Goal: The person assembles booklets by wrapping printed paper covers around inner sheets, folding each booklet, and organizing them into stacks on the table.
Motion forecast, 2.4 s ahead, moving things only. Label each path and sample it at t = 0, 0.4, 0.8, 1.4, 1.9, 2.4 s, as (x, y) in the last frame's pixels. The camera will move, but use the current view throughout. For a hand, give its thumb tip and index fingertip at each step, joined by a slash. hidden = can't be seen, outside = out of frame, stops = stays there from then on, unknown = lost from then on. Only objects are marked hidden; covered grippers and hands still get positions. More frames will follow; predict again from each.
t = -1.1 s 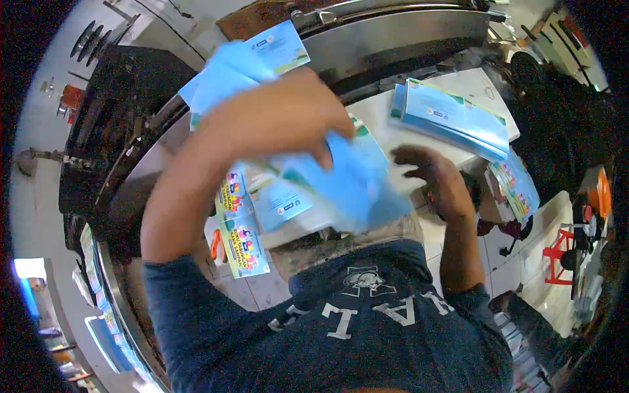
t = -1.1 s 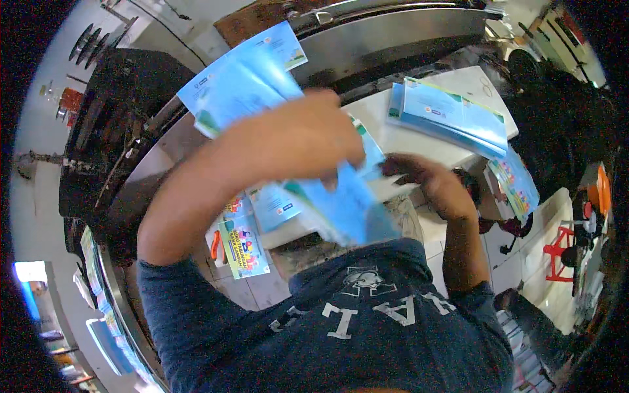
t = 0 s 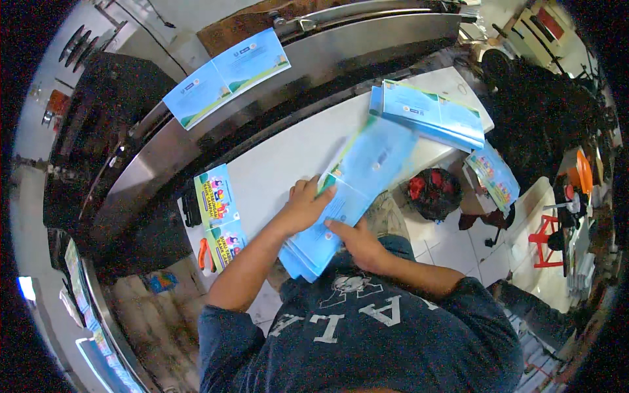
stack of blue booklets: (349, 192) (289, 148) (327, 171) (330, 165) (314, 174) (307, 172)
left hand: (335, 193)/(315, 176) (247, 192)/(204, 171) (288, 202)/(260, 163) (289, 203)/(248, 169) (265, 191)/(247, 181) (265, 187)/(252, 184)
right hand: (327, 222)/(328, 211) (363, 169)/(350, 138) (350, 180)/(328, 148) (381, 172)/(393, 130) (366, 165)/(382, 132) (473, 135)/(476, 139)

